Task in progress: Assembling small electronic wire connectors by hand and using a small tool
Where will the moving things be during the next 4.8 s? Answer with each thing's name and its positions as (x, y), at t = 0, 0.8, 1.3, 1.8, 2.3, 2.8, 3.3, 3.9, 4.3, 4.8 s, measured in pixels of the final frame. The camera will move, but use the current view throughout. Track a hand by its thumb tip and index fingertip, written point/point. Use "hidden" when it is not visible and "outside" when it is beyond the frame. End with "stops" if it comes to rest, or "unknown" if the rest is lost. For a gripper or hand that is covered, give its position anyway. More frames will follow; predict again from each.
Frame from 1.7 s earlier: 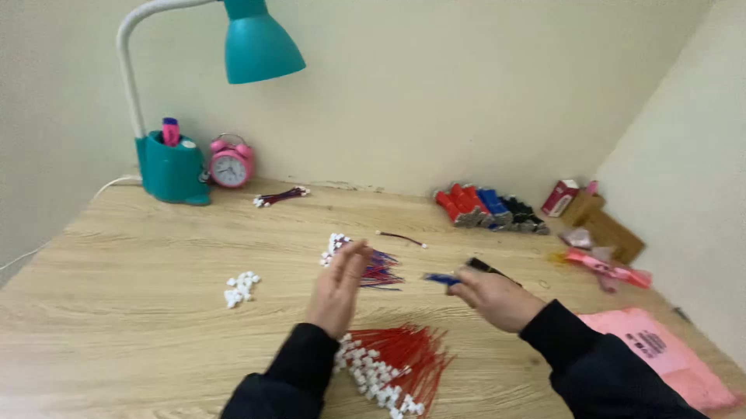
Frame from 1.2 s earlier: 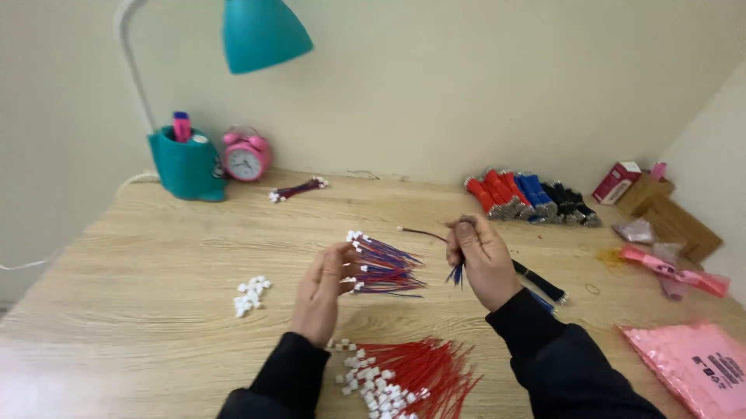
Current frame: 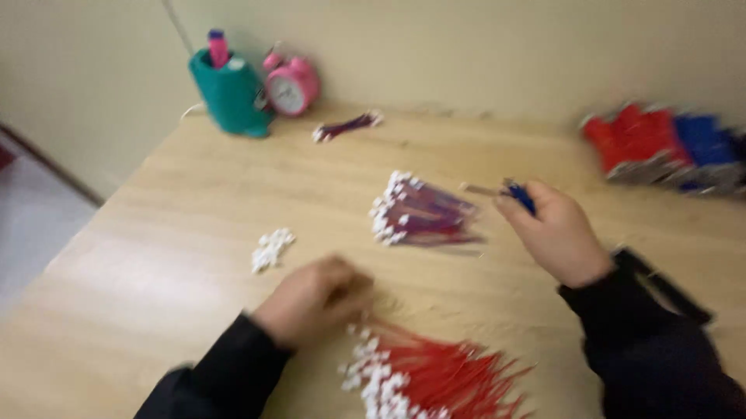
small bunch of blue wires: (521, 198) (467, 125) (444, 241) (434, 252) (437, 248) (432, 251) (431, 254) (428, 256) (427, 258) (457, 218)
left hand: (371, 299)/(355, 309) (363, 298)/(363, 298) (400, 257)/(402, 255) (403, 263)/(401, 264) (391, 250)/(387, 254) (390, 249)/(395, 255) (393, 250)/(395, 257) (389, 249)/(392, 256) (392, 252)/(397, 261) (388, 241)/(388, 252)
right hand: (498, 200)/(510, 209) (454, 127)/(469, 129) (421, 247)/(415, 249) (412, 261)/(422, 266) (417, 255)/(424, 261) (415, 258)/(422, 268) (411, 263)/(428, 274) (406, 260)/(430, 277) (404, 261)/(432, 275) (440, 221)/(443, 227)

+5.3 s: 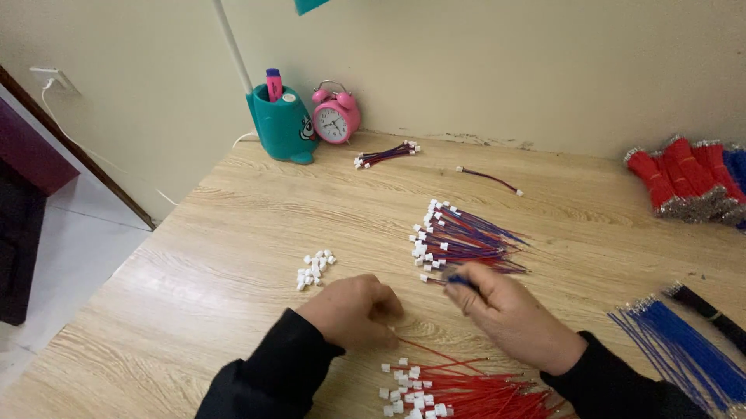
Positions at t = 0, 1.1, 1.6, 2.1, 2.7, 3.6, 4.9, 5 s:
small bunch of blue wires: (459, 280) (470, 280) (474, 287) (471, 287) (472, 285) (467, 288) (483, 260) (479, 261)
red wire with white connector: (434, 351) (444, 288) (440, 287) (445, 291) (445, 291) (444, 290) (450, 283) hidden
red wire with white connector: hidden hidden hidden hidden hidden hidden (481, 339) (461, 292)
left hand: (390, 341)/(396, 315) (437, 288)/(434, 292) (433, 287)/(432, 274) (435, 295)/(435, 271) (435, 295)/(434, 272) (441, 295)/(442, 275) (428, 309)/(427, 311) (435, 288)/(437, 287)
right hand: (448, 289)/(452, 300) (447, 289)/(440, 282) (452, 290)/(468, 301) (456, 291)/(480, 303) (456, 289)/(479, 301) (450, 291)/(473, 302) (477, 266)/(455, 265) (471, 271)/(460, 277)

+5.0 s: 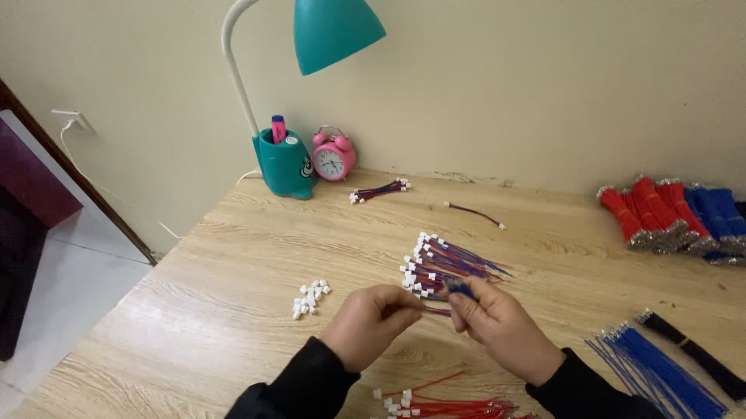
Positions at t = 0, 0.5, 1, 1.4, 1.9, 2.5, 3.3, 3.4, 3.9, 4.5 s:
small bunch of blue wires: (460, 289) (445, 304) (461, 303) (460, 307) (458, 309) (458, 309) (505, 261) (510, 255) (472, 302) (446, 301)
red wire with white connector: (427, 384) (427, 384) (427, 384) (427, 384) (427, 384) (427, 384) (427, 384) (427, 384) (432, 386) (432, 311)
left hand: (420, 313)/(422, 313) (427, 309)/(426, 311) (415, 304)/(428, 296) (418, 315)/(423, 297) (419, 316)/(422, 298) (421, 317)/(424, 301) (408, 298)/(409, 282) (407, 312)/(412, 283) (391, 402)/(397, 392) (424, 311)/(422, 301)
right hand: (453, 297)/(443, 304) (438, 312)/(442, 332) (439, 307)/(429, 296) (437, 309)/(428, 298) (437, 312)/(432, 313) (440, 312)/(434, 316) (491, 270)/(493, 288) (502, 255)/(504, 281) (462, 290)/(449, 294) (440, 310)/(439, 323)

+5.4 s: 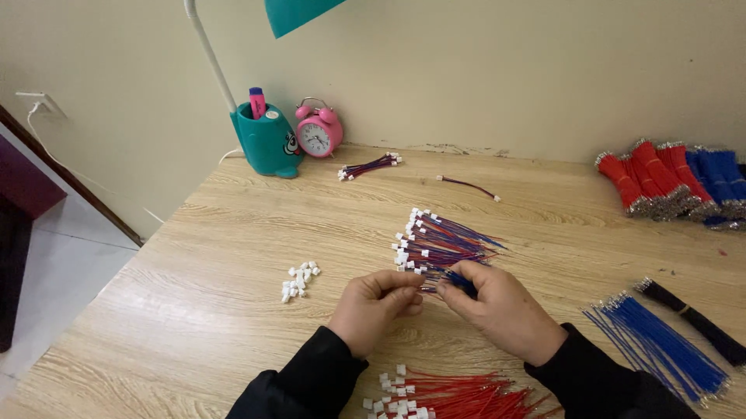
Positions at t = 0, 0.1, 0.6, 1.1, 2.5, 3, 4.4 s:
small bunch of blue wires: (460, 282) (463, 280) (453, 284) (454, 288) (503, 252) (439, 295) (449, 297)
red wire with white connector: (429, 290) (429, 293) (429, 291) (432, 292) (426, 314) (426, 314) hidden
red wire with white connector: hidden hidden hidden hidden hidden (435, 352) (423, 299)
left hand: (414, 290)/(420, 281) (414, 294)/(418, 284) (414, 293)/(414, 279) (414, 295)/(413, 276) (419, 352)/(418, 320) (407, 377)/(412, 366) (419, 302)/(424, 293)
right hand: (438, 287)/(450, 299) (440, 285)/(450, 297) (436, 290)/(449, 299) (438, 294)/(454, 301) (488, 244)/(471, 251) (425, 302)/(422, 315) (426, 304)/(441, 315)

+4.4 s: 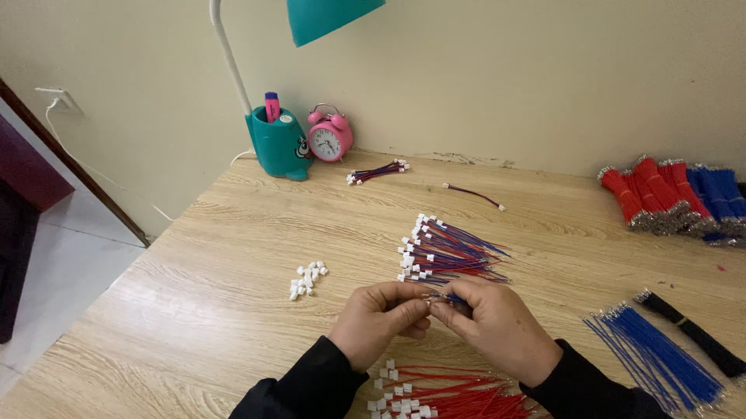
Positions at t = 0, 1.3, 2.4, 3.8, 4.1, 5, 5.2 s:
small bunch of blue wires: (455, 300) (461, 302) (453, 295) (455, 301) (452, 302) (455, 303) (432, 306)
red wire with white connector: (429, 301) (427, 301) (443, 323) (431, 307) (433, 309) hidden hidden
left hand: (425, 304)/(430, 295) (410, 291)/(413, 285) (425, 302)/(426, 304) (418, 303)/(422, 293) (424, 302)/(424, 297) (415, 259)/(431, 246) (414, 265)/(441, 267)
right hand: (432, 306)/(447, 317) (437, 305)/(446, 315) (437, 301)/(442, 313) (440, 309)/(455, 313) (439, 308)/(449, 314) (453, 311)/(458, 311) (426, 321)/(435, 330)

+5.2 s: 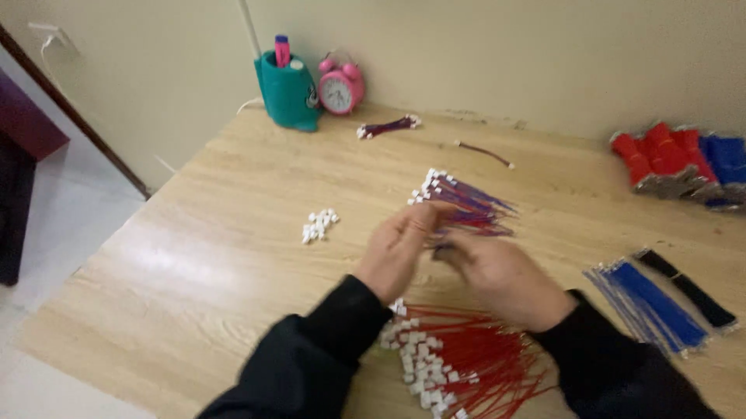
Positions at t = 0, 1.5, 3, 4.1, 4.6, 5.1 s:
small bunch of blue wires: (444, 248) (460, 254) (466, 247) (524, 203) (457, 249) (462, 244)
red wire with white connector: hidden hidden hidden hidden (434, 318) (442, 282)
left hand: (432, 204)/(457, 209) (440, 255)/(436, 257) (428, 257)/(431, 240) (417, 243)/(418, 225) (403, 314)/(405, 308) (407, 268)/(404, 267)
right hand: (439, 261)/(445, 271) (444, 264)/(453, 270) (450, 258)/(462, 264) (510, 205)/(508, 203) (449, 256)/(462, 275) (450, 253)/(463, 271)

